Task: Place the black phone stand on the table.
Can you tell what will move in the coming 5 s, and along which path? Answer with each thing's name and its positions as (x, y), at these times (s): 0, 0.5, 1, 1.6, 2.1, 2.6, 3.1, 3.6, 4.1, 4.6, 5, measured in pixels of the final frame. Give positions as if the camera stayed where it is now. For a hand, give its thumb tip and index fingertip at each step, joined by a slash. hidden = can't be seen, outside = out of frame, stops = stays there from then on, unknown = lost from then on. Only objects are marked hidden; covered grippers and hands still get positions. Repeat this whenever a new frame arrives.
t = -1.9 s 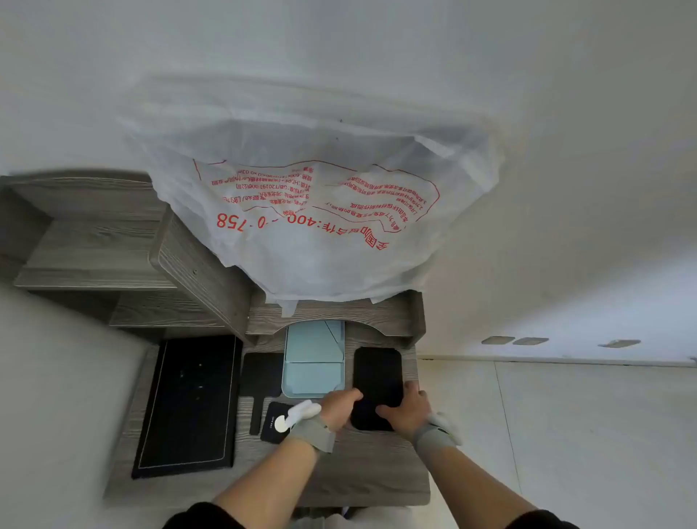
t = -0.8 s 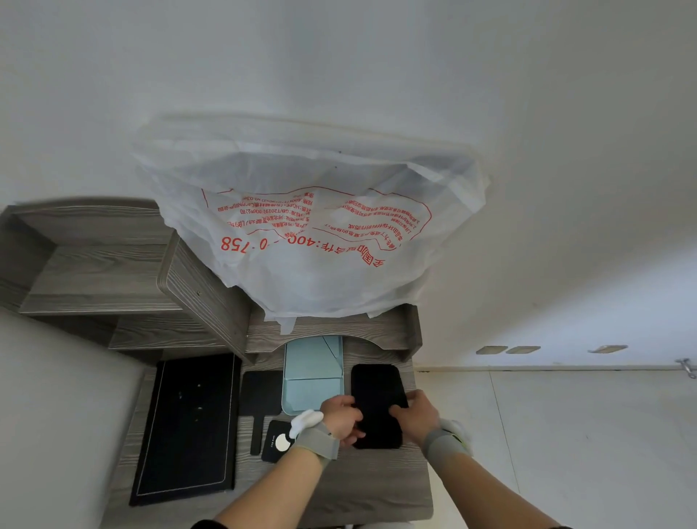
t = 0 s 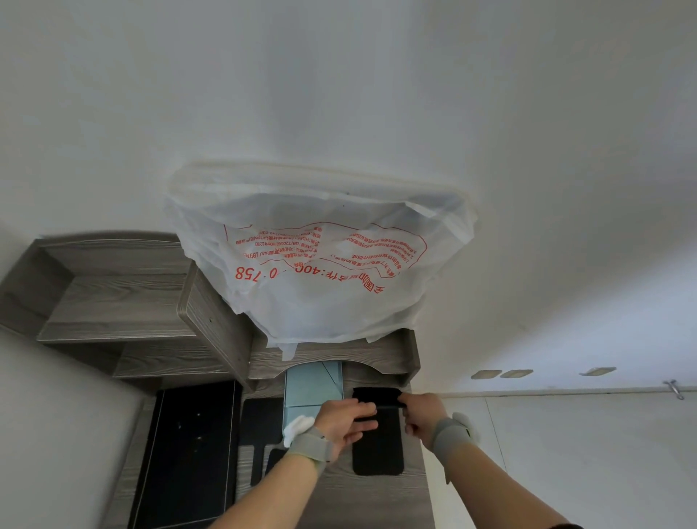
black folding stand mirror: (380, 423) (379, 417) (377, 416) (379, 407) (379, 406) (379, 406) (380, 410) (382, 411) (380, 404) stops
left hand: (376, 408)/(361, 404) (369, 383)/(364, 398) (366, 385)/(363, 400) (371, 372)/(368, 390) (371, 372)/(364, 393) (361, 377)/(365, 401) (364, 396)/(360, 433) (366, 398)/(366, 436) (362, 398)/(360, 427) (361, 397)/(358, 427) (345, 401)/(343, 419)
right hand: (401, 408)/(402, 412) (397, 378)/(395, 394) (395, 372)/(385, 399) (398, 364)/(388, 387) (399, 365)/(389, 393) (400, 369)/(393, 398) (400, 373)/(397, 401) (399, 377)/(397, 409) (399, 376)/(395, 399) (403, 382)/(409, 389) (391, 376)/(389, 399)

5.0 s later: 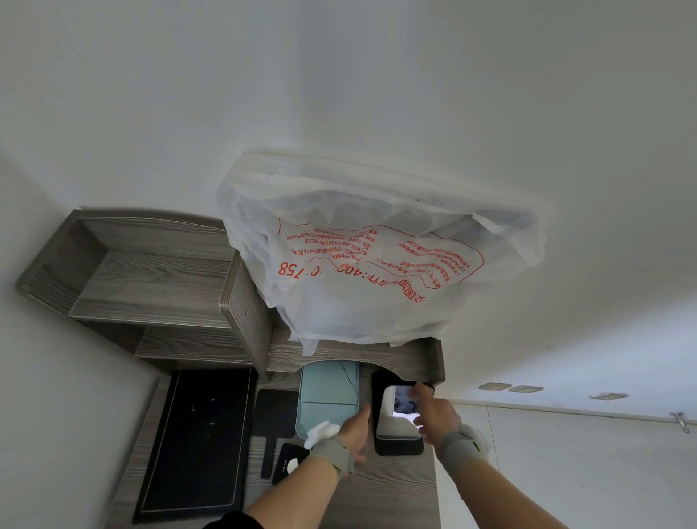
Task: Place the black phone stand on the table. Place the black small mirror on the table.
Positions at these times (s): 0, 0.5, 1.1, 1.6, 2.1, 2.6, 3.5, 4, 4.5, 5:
small black compact mirror: (290, 464) (290, 464) (293, 474) (297, 463) (306, 462) (314, 457) (331, 431) (320, 428) (308, 428) (305, 430)
left hand: (365, 406)/(360, 422) (348, 414)/(354, 422) (294, 447)/(287, 433) (303, 461)/(286, 437) (305, 463)/(290, 432) (321, 460)/(297, 440) (345, 422)/(335, 409) (334, 422)/(335, 409) (324, 423)/(326, 407) (321, 427)/(322, 397)
right hand: (416, 385)/(411, 409) (365, 408)/(365, 427) (321, 443)/(328, 451) (315, 461)/(319, 458) (316, 465)/(320, 461) (321, 457)/(319, 466) (335, 412)/(324, 421) (325, 411)/(318, 416) (310, 413)/(306, 418) (310, 410)/(304, 414)

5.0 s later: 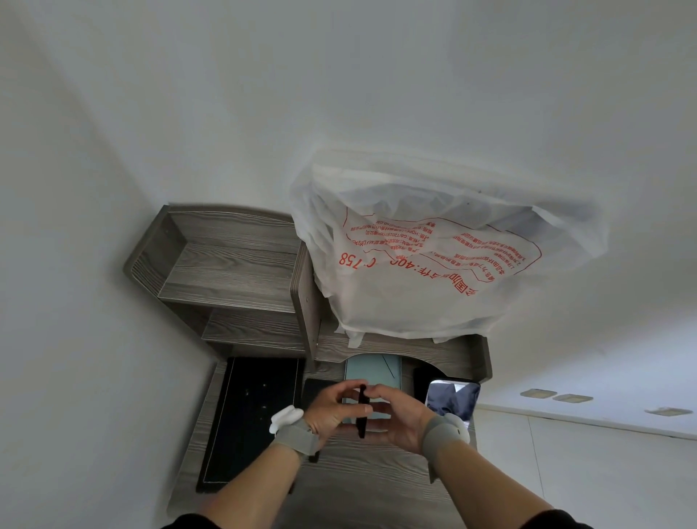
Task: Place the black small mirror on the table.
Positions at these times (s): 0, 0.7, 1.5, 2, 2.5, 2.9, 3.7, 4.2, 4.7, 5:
small black compact mirror: (363, 410) (361, 410) (353, 418) (357, 409) (358, 415) (360, 414) (364, 407) (372, 408) (392, 437) (402, 440)
left hand: (371, 413)/(370, 386) (368, 411)/(367, 384) (363, 425)/(362, 393) (366, 421)/(364, 385) (361, 398)/(360, 390) (367, 399)/(365, 397) (361, 387)/(360, 383) (379, 396)/(374, 385) (408, 435)/(402, 403) (424, 448)/(418, 410)
right hand: (360, 396)/(353, 401) (363, 410)/(351, 399) (355, 418)/(347, 408) (358, 398)/(350, 404) (349, 412)/(349, 401) (353, 412)/(352, 401) (367, 400)/(366, 387) (375, 423)/(375, 413) (404, 401)/(391, 414) (413, 432)/(403, 429)

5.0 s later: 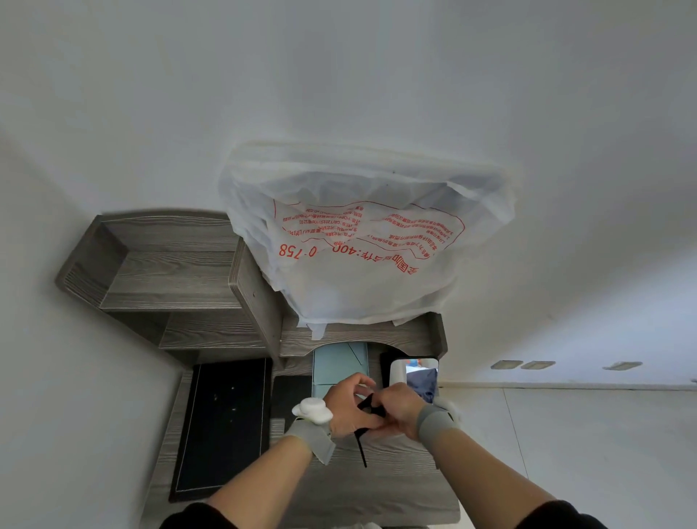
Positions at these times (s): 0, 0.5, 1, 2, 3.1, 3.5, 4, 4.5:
small black compact mirror: (366, 420) (375, 425) (407, 435) (421, 421) (423, 413) (424, 414) (423, 415) (418, 404)
left hand: (384, 424)/(378, 389) (375, 431)/(384, 409) (394, 433)/(405, 421) (411, 418)/(407, 425) (416, 440)/(411, 433) (417, 443)/(412, 442) (414, 441)/(408, 447) (373, 414)/(379, 416)
right hand: (376, 411)/(368, 411) (390, 402)/(387, 407) (425, 411)/(416, 417) (437, 402)/(435, 410) (438, 406)/(435, 403) (438, 405)/(437, 410) (437, 403)/(436, 411) (411, 415)/(407, 423)

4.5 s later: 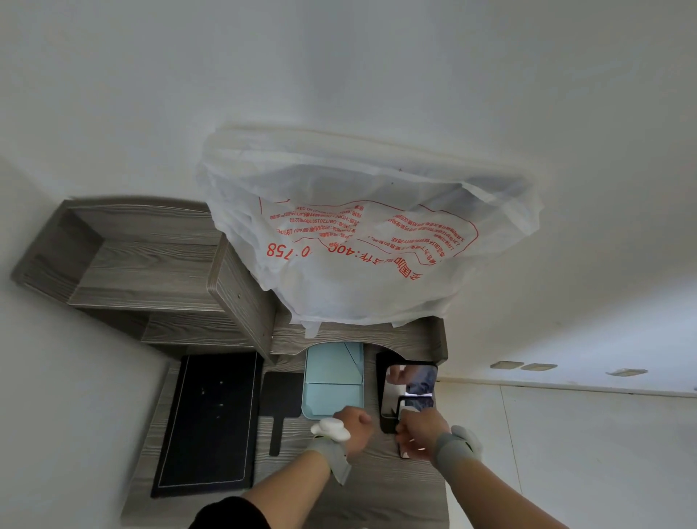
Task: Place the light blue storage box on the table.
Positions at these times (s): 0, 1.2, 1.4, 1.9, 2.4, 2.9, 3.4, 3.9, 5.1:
light blue folding mirror case: (333, 381) (333, 381) (333, 381) (333, 390) (333, 390) (334, 390) (334, 386) (330, 383) (315, 396)
left hand: (365, 420)/(371, 421) (310, 420)/(314, 418) (300, 427)/(300, 428) (314, 427)/(310, 426) (309, 405)/(299, 407) (310, 404)/(304, 419) (302, 397)/(298, 404) (300, 390)/(303, 397) (293, 390)/(298, 392)
right hand: (405, 423)/(400, 432) (344, 424)/(345, 409) (344, 424)/(344, 416) (340, 430)/(343, 422) (346, 423)/(354, 433) (343, 420)/(345, 413) (346, 409)/(343, 415) (324, 414)/(334, 391) (321, 424)/(315, 396)

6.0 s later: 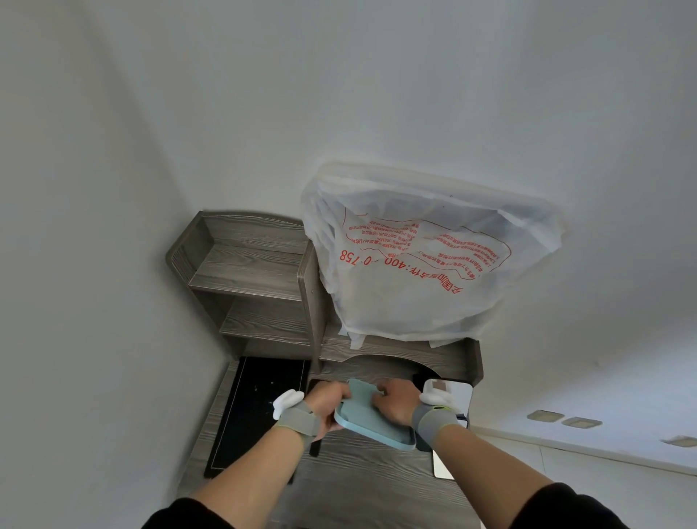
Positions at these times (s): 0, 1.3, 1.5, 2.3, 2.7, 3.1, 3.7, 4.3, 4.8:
light blue folding mirror case: (372, 414) (362, 415) (365, 414) (377, 400) (374, 398) (377, 391) (377, 390) (382, 400) (384, 398)
left hand: (349, 399)/(356, 398) (351, 409)/(351, 394) (354, 412)/(353, 411) (364, 402)/(360, 406) (351, 394)/(356, 398) (352, 394)/(359, 399) (350, 395)/(360, 399) (368, 366)/(370, 384) (376, 362)/(375, 374)
right hand: (374, 396)/(378, 398) (369, 391)/(369, 375) (373, 390)/(374, 373) (381, 396)/(390, 367) (383, 398)/(388, 368) (385, 393)/(391, 371) (365, 402)/(372, 378) (377, 401)/(381, 389) (380, 388)/(382, 386)

